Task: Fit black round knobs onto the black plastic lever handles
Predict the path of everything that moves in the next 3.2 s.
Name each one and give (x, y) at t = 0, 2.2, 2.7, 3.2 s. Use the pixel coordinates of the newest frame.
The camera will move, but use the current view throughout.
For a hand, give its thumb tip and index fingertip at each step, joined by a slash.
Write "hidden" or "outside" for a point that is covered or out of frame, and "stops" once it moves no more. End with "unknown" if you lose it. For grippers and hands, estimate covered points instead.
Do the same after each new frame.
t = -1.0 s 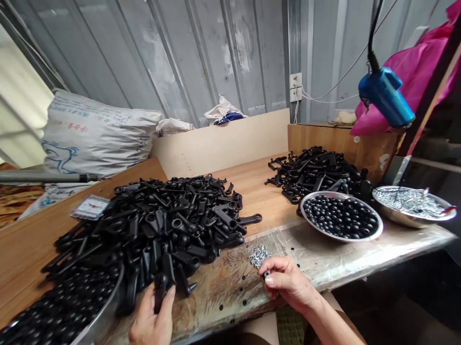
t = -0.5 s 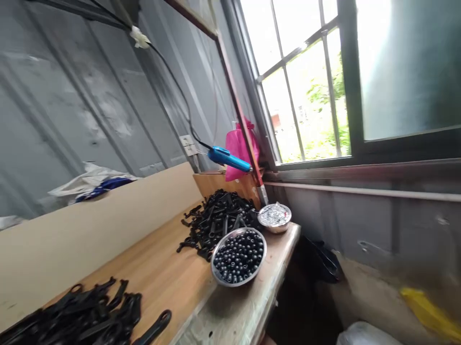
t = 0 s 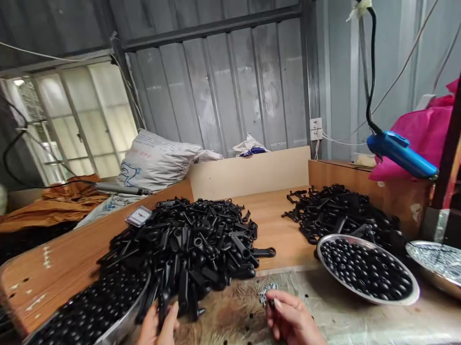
black round knob: (272, 303) hidden outside outside

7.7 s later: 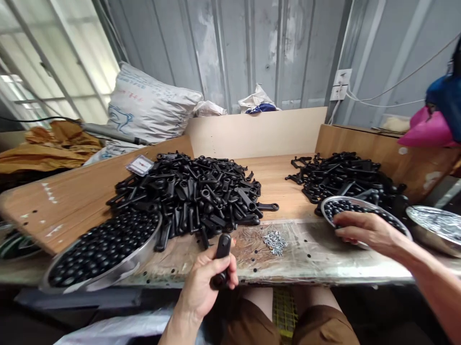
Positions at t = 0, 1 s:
black plastic lever handle: (221, 261) (258, 288)
left hand: (232, 255)/(235, 246) (262, 270)/(269, 263)

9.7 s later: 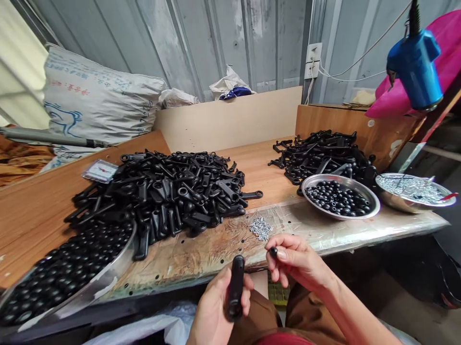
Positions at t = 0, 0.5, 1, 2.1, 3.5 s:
black plastic lever handle: (236, 287) (239, 282) (249, 273) (254, 265) hidden
black round knob: (273, 252) (257, 264) (261, 266) (269, 257) hidden
left hand: (234, 270)/(243, 269) (238, 274)/(235, 254) (251, 278)/(247, 255) (250, 264)/(237, 241) (193, 232)/(188, 222)
right hand: (275, 252)/(266, 249) (257, 265)/(246, 265) (263, 261)/(255, 271) (271, 244)/(257, 255) (325, 197)/(322, 194)

